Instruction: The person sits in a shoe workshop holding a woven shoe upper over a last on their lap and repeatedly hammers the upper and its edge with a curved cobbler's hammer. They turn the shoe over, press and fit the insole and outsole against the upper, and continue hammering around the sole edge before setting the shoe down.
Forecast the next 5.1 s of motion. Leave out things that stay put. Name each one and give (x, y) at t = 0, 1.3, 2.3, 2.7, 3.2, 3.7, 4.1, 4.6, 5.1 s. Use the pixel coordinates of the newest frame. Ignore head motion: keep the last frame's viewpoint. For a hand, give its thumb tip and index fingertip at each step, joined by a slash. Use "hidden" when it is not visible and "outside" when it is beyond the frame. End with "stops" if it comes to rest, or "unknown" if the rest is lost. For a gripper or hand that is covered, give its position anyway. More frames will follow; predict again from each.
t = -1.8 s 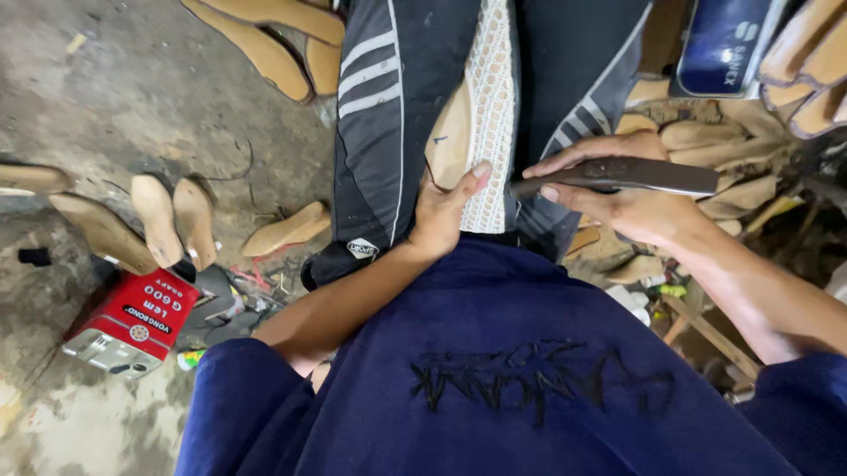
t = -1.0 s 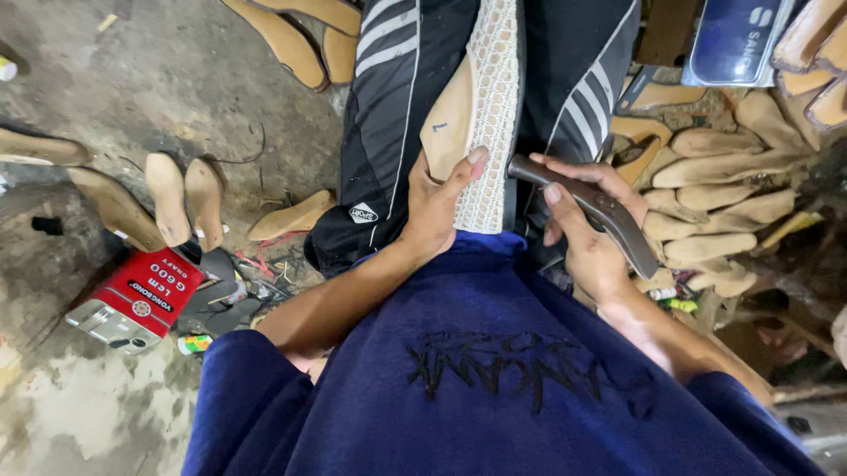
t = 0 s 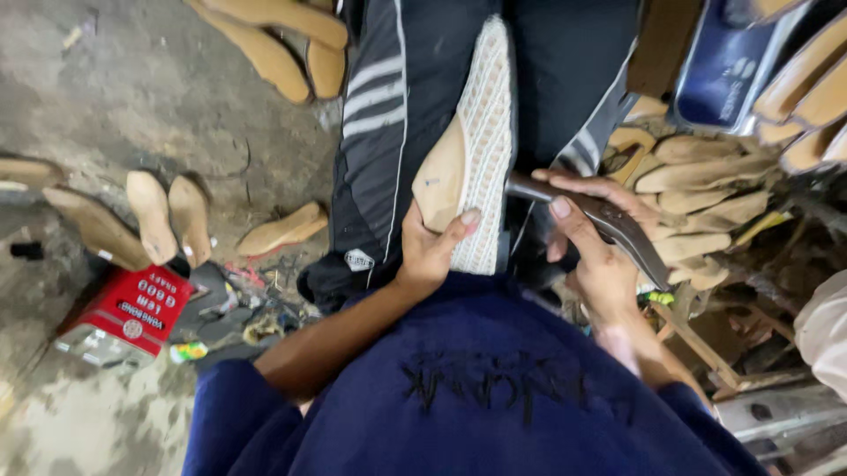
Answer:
white woven shoe on last with black sole: (472, 152) (477, 159) (470, 151) (467, 132) (509, 153) (541, 12) (551, 25) (540, 21) outside
curved cobbler's hammer: (592, 222) (615, 159) (652, 71) (704, 89) (649, 235) (773, 187) (812, 169) (766, 113) (730, 89)
left hand: (467, 217)/(455, 185) (478, 216)/(462, 180) (475, 202)/(459, 169) (471, 185)/(456, 157) (422, 180)/(440, 105) outside (482, 5)/outside (494, 12)/outside outside
right hand: (552, 203)/(551, 185) (578, 147)/(566, 133) (548, 75)/(550, 56) (568, 36)/(573, 17) (599, 167)/(611, 139) (679, 85)/(692, 54) (654, 108)/(663, 69) (606, 83)/(611, 34) outside

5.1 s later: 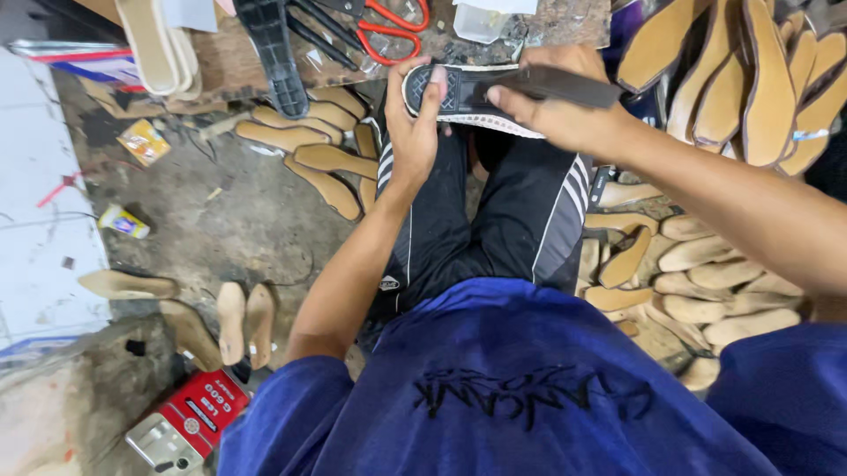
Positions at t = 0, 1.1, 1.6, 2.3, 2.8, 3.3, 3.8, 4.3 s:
white woven shoe on last with black sole: (479, 98) (496, 98) (499, 96) (505, 97) (502, 92) (499, 95) (510, 129) (490, 155)
curved cobbler's hammer: (556, 86) (746, 252) (670, 163) (689, 227) (645, 208) (645, 185) (621, 319) (621, 319)
left hand: (440, 80)/(430, 62) (432, 70)/(424, 57) (462, 98)/(427, 53) (472, 124)/(439, 65) (469, 118)/(433, 57) (440, 96)/(423, 60) (407, 96)/(452, 91) (525, 247)/(506, 97)
right hand: (491, 93)/(524, 85) (617, 177)/(608, 167) (599, 149)/(597, 161) (568, 161)/(572, 145) (604, 158)/(590, 165) (598, 180)/(583, 197) (579, 193)/(612, 169) (485, 182)/(509, 101)

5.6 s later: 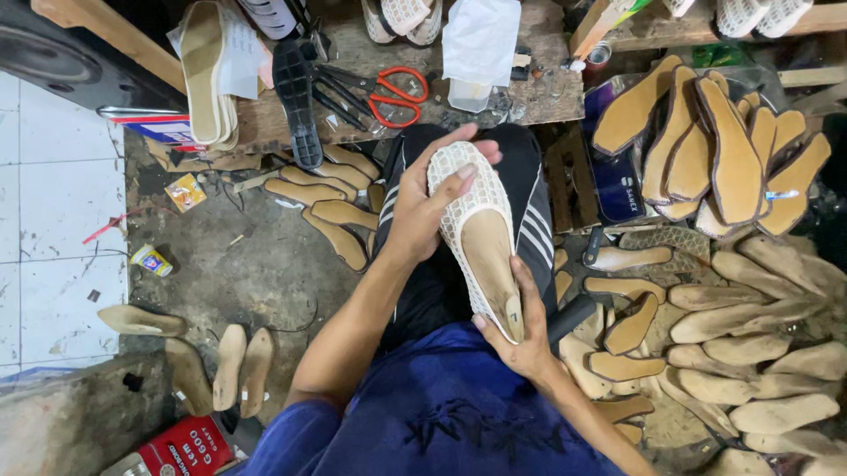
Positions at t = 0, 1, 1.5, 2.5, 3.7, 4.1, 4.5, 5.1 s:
white woven shoe on last with black sole: (479, 238) (501, 246) (510, 244) (523, 260) hidden hidden hidden hidden
white woven shoe upper on last: hidden hidden hidden hidden hidden outside (662, 135) (464, 227)
left hand: (469, 173)/(473, 129) (488, 176)/(499, 146) (441, 182)/(482, 134) (463, 183)/(471, 149) (429, 216)/(416, 180) (434, 210)/(419, 175) (477, 210)/(471, 180) (470, 233)/(458, 187)
right hand: (480, 314)/(517, 259) (493, 321)/(538, 277) (511, 329)/(530, 277) (547, 318)/(539, 283) outside outside (676, 187)/(708, 158) (510, 230)/(518, 197)

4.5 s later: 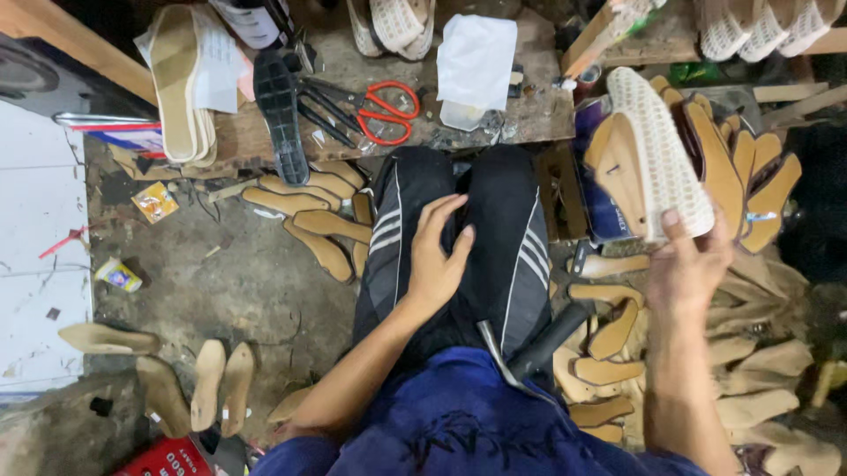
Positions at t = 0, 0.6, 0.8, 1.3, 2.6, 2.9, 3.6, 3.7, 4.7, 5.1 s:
white woven shoe upper on last: (648, 159) (454, 246) (455, 248) (454, 235) (431, 224) (386, 197) (370, 188) (372, 188) (374, 191) (353, 200)
black rubber outsole: (281, 116) (281, 116) (281, 116) (272, 94) (548, 224) (456, 224) (402, 228) (404, 229) (403, 236) (382, 242)
left hand: (467, 232)/(461, 201) (460, 254)/(448, 206) (459, 244)/(453, 207) (309, 113)/(251, 85) (436, 223)/(407, 168) (380, 184)/(357, 127) (387, 196)/(367, 150) (389, 196)/(369, 150) (383, 200)/(374, 164) (352, 211)/(351, 177)
right hand: (663, 212)/(693, 184) (501, 252)/(509, 219) (496, 246)/(504, 214) (493, 246)/(496, 225) (550, 238)/(551, 224) (466, 228)/(462, 215) (416, 220)/(419, 221) (417, 222)/(422, 223) (413, 228)/(418, 233) (390, 235)/(397, 242)

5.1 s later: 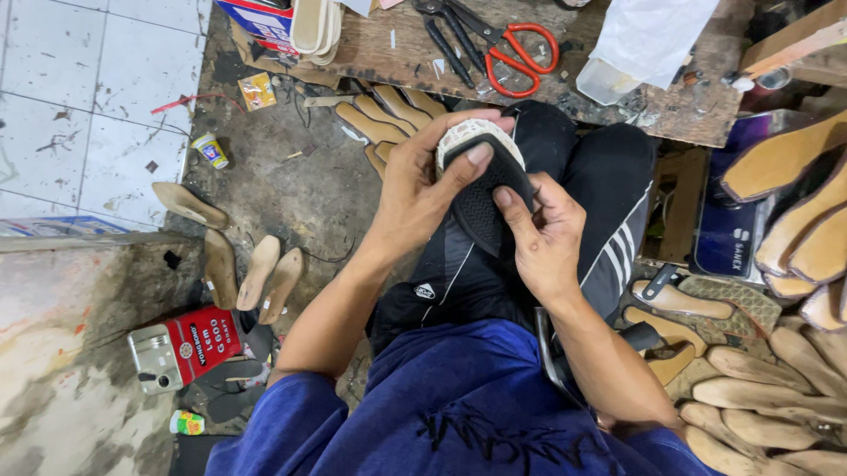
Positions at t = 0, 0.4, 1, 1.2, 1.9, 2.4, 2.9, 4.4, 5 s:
white woven shoe upper on last: (470, 143) (448, 146) (440, 141) (439, 152) (449, 140) (451, 150) (449, 151) (552, 198) (557, 253)
black rubber outsole: (488, 196) (449, 180) (453, 149) (444, 163) (463, 146) (457, 159) (459, 157) (567, 230) (550, 296)
left hand: (479, 153)/(489, 116) (418, 127)/(435, 102) (401, 76)/(420, 67) (395, 98)/(416, 80) (419, 66)/(439, 64) (406, 89)/(426, 72) (408, 84)/(429, 78) (500, 226)/(491, 206) (544, 287)/(546, 258)
right hand: (498, 192)/(501, 201) (468, 201)/(481, 221) (472, 161)/(471, 181) (466, 182)/(478, 202) (487, 156)/(500, 186) (478, 180)/(491, 202) (481, 170)/(501, 199) (601, 263)/(643, 243) (564, 299)/(603, 275)

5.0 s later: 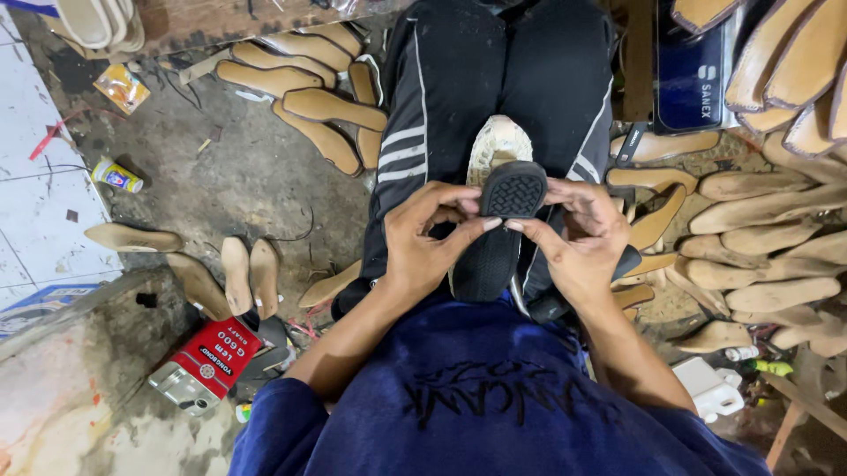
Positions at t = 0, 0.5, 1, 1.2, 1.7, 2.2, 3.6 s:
white woven shoe upper on last: (498, 165) (499, 154) (499, 147) (499, 168) (471, 227) (482, 131) (441, 112)
black rubber outsole: (498, 225) (498, 212) (498, 202) (497, 204) (480, 267) (493, 177) (436, 152)
left hand: (488, 219)/(479, 188) (488, 207)/(474, 183) (490, 200)/(471, 176) (497, 200)/(464, 152) (506, 233)/(498, 165) (513, 186)/(491, 129) (430, 157)/(405, 121)
right hand: (515, 220)/(548, 180) (512, 209)/(541, 164) (507, 199)/(563, 120) (517, 203)/(574, 52) (501, 261)/(532, 144) (498, 175)/(547, 153) (448, 154)/(469, 134)

